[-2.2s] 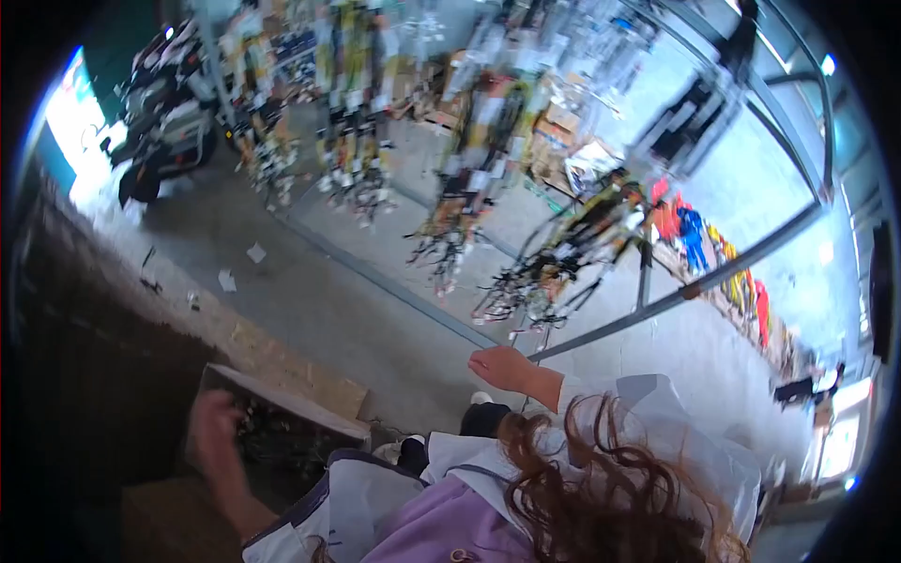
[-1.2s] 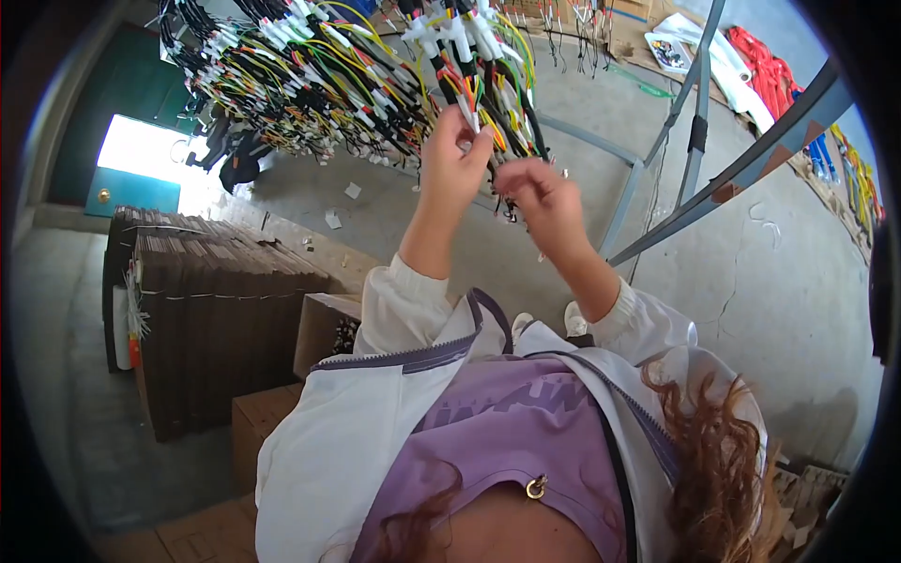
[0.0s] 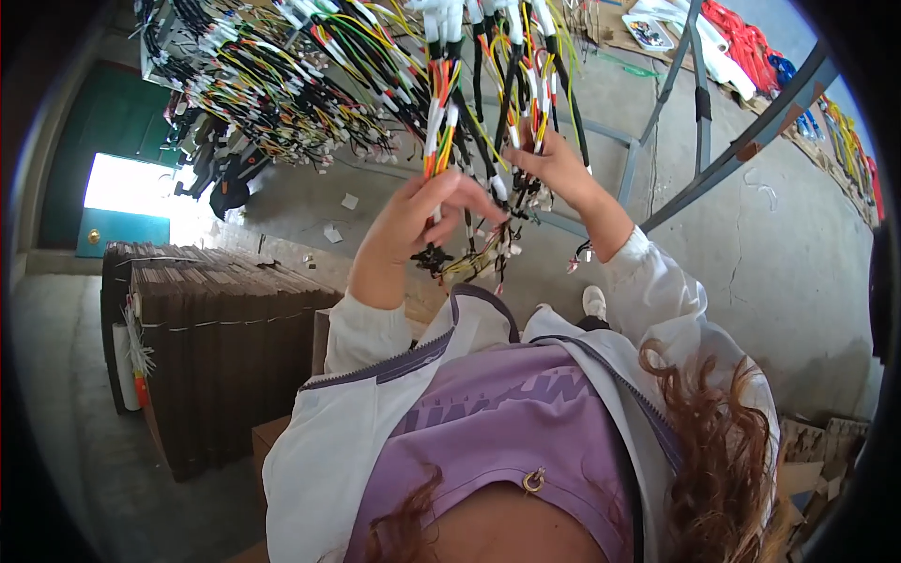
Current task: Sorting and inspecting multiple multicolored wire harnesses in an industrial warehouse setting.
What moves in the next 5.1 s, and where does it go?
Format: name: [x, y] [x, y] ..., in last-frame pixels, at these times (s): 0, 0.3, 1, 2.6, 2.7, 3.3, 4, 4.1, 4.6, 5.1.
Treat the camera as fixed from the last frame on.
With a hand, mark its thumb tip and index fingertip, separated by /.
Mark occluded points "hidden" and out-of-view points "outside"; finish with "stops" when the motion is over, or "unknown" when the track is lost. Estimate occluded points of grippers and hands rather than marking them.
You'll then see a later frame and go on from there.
bundle of multicolored wire harnesses: [472, 106] [530, 108] [407, 131] [654, 157] [664, 161] [676, 231] [625, 266] [621, 262] [610, 282] [631, 291]
left hand: [451, 175]/[482, 206] [508, 171]/[529, 158] [453, 210]/[450, 231] [659, 263]/[694, 235] [665, 266]/[700, 235] [698, 292]/[706, 283] [672, 248]/[669, 252] [664, 250]/[662, 257] [675, 282]/[674, 274] [693, 299]/[691, 292]
right hand: [509, 151]/[505, 133] [588, 184]/[594, 176] [528, 123]/[539, 101] [703, 264]/[702, 266] [703, 271]/[700, 277] [764, 317]/[689, 291] [714, 356]/[700, 362] [725, 344]/[709, 350] [726, 318]/[718, 325] [728, 340]/[708, 329]

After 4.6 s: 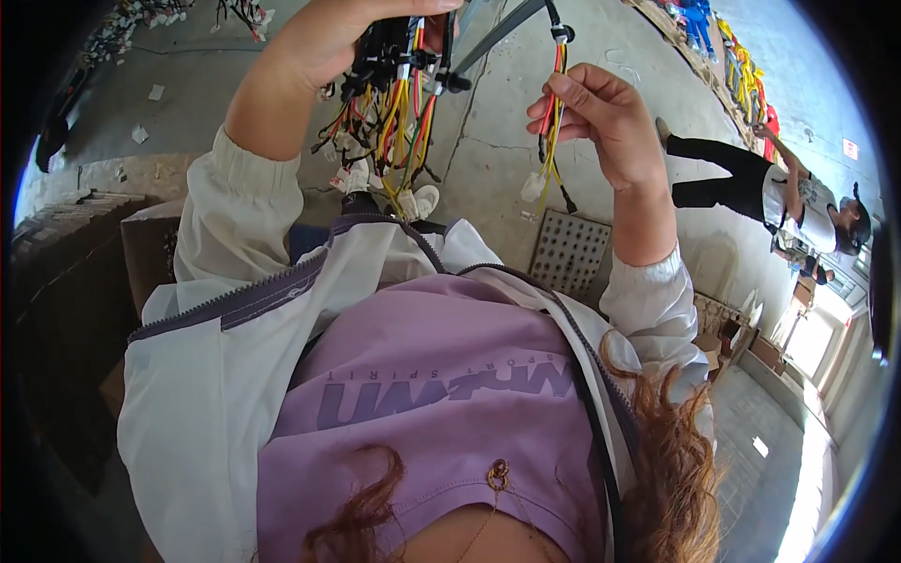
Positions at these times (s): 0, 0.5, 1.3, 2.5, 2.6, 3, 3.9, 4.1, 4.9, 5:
bundle of multicolored wire harnesses: [394, 59] [425, 77] [393, 60] [390, 45] [397, 42] [416, 16] outside outside outside outside
left hand: outside [495, 23]/[494, 23] outside outside outside [453, 5]/outside [483, 2]/[483, 13] outside/[463, 15] outside outside
right hand: [558, 79]/[549, 93] [566, 106]/[534, 97] [573, 75]/[553, 90] [559, 71]/[535, 84] [560, 71]/[535, 84] [563, 84]/[540, 93] [473, 98]/[462, 94] [470, 95]/[473, 92] [518, 75]/[510, 76] [520, 75]/[512, 78]

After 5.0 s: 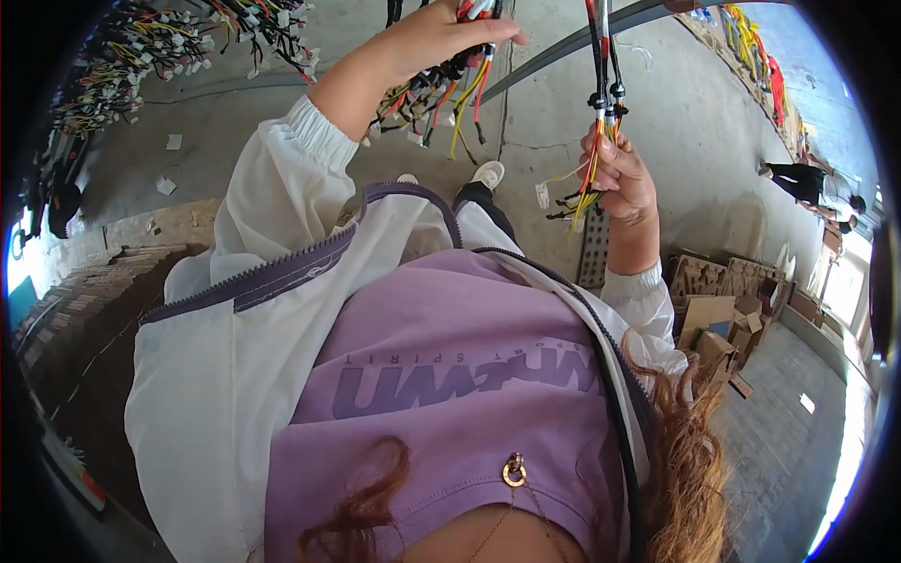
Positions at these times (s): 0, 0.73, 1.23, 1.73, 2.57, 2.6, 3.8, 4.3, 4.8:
bundle of multicolored wire harnesses: [458, 49] [497, 47] [518, 35] [491, 37] [506, 43] [505, 42] [462, 46] stops
left hand: [514, 28]/[512, 43] [554, 59]/[549, 67] [558, 62]/[551, 69] [514, 56]/[518, 51] [542, 70]/[531, 78] [543, 68]/[530, 76] [508, 81]/[495, 81] [508, 71]/[502, 75] [495, 73]/[494, 74]
right hand: [601, 140]/[593, 140] [578, 127]/[555, 115] [557, 128]/[533, 115] [596, 116]/[565, 105] [593, 84]/[600, 74] [594, 81]/[604, 69] [581, 100]/[572, 100] [515, 122]/[499, 132] [544, 113]/[525, 126]

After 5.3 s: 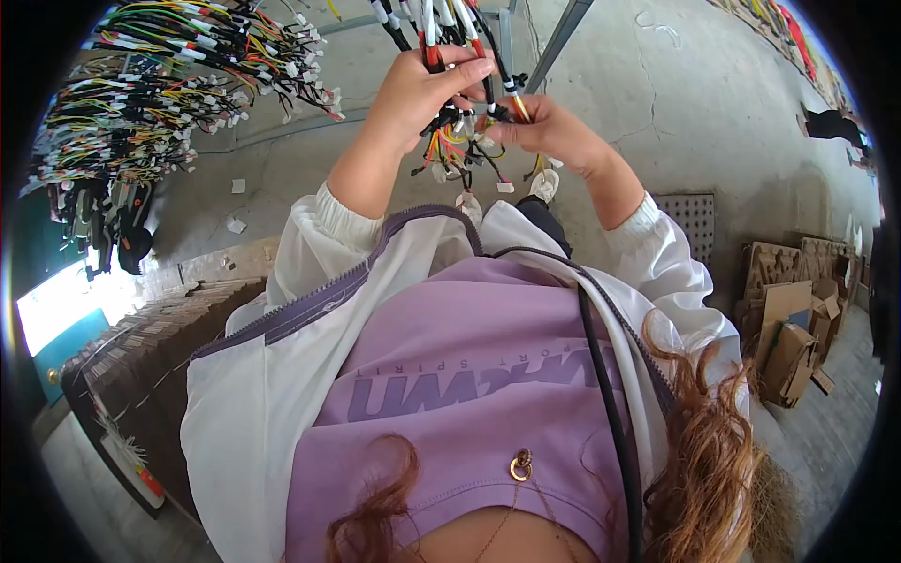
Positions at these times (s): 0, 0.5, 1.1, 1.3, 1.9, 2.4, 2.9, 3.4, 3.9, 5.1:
bundle of multicolored wire harnesses: [448, 56] [424, 48] [416, 48] [409, 42] [413, 49] [435, 51] [432, 57] [435, 59] [434, 62] [443, 47]
left hand: [485, 62]/[490, 65] [430, 74]/[446, 72] [427, 89]/[446, 86] [396, 79]/[413, 85] [407, 61]/[448, 70] [438, 71]/[453, 80] [427, 95]/[440, 104] [426, 101]/[440, 113] [432, 95]/[444, 113] [447, 71]/[459, 88]
right hand: [495, 126]/[486, 120] [543, 92]/[539, 94] [560, 81]/[558, 79] [574, 84]/[580, 96] [481, 128]/[473, 128] [502, 139]/[500, 141] [511, 127]/[508, 129] [526, 125]/[521, 126] [528, 119]/[525, 123] [515, 109]/[508, 103]

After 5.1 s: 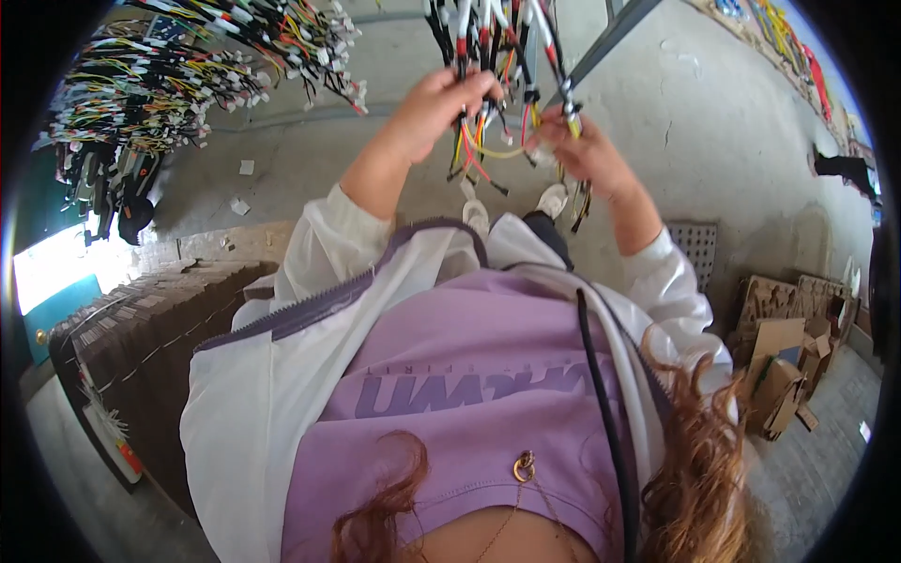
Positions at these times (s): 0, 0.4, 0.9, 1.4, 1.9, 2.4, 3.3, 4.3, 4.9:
bundle of multicolored wire harnesses: [486, 56] [504, 15] [428, 25] [391, 15] outside outside outside outside [556, 44]
left hand: [489, 81]/[497, 100] [533, 123]/[514, 97] [429, 144]/[438, 135] [381, 157]/[395, 145] [380, 145]/[392, 142] [327, 175]/[338, 175] [309, 185]/[321, 184] [352, 65]/[334, 55] [591, 208]/[604, 197]
right hand: [546, 127]/[539, 120] [493, 167]/[493, 150] [490, 94]/[496, 72] [467, 107]/[450, 102] [531, 94]/[542, 94] [446, 130]/[464, 93] [372, 44]/outside [481, 112]/[475, 112] [651, 218]/[617, 174]

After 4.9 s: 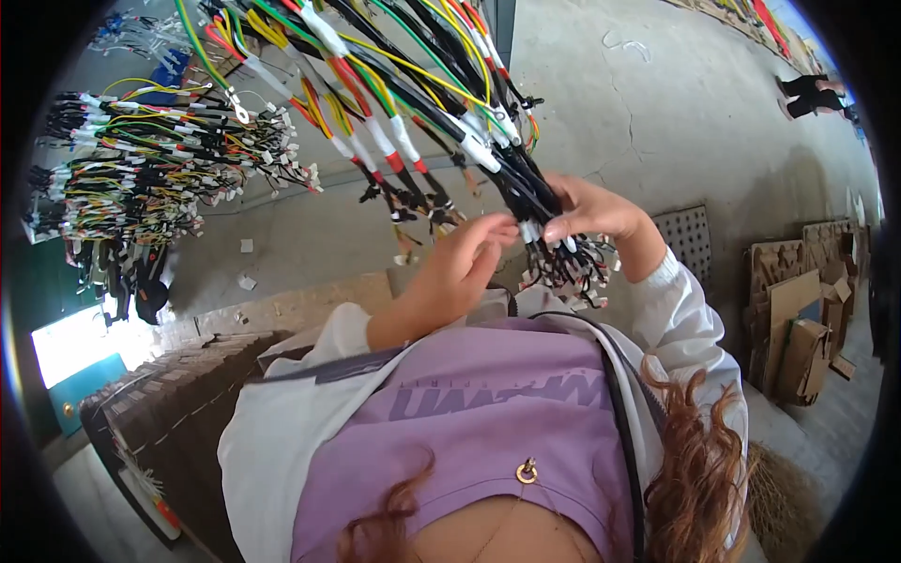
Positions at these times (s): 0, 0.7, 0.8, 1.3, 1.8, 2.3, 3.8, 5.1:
bundle of multicolored wire harnesses: [415, 106] [508, 146] [511, 147] [535, 177] [635, 205] [653, 244] [640, 238] [619, 229]
left hand: [488, 243]/[502, 228] [555, 150]/[608, 149] [562, 160]/[615, 163] [659, 179]/[670, 208] [710, 241]/[690, 262] [715, 311]/[695, 328] [692, 283]/[684, 274] [702, 233]/[708, 235]
right hand: [544, 237]/[515, 202] [638, 232]/[630, 222] [668, 217]/[663, 213] [701, 272]/[705, 253] [739, 264]/[750, 240] [724, 252]/[730, 235] [747, 306]/[752, 291] [743, 259]/[719, 260]

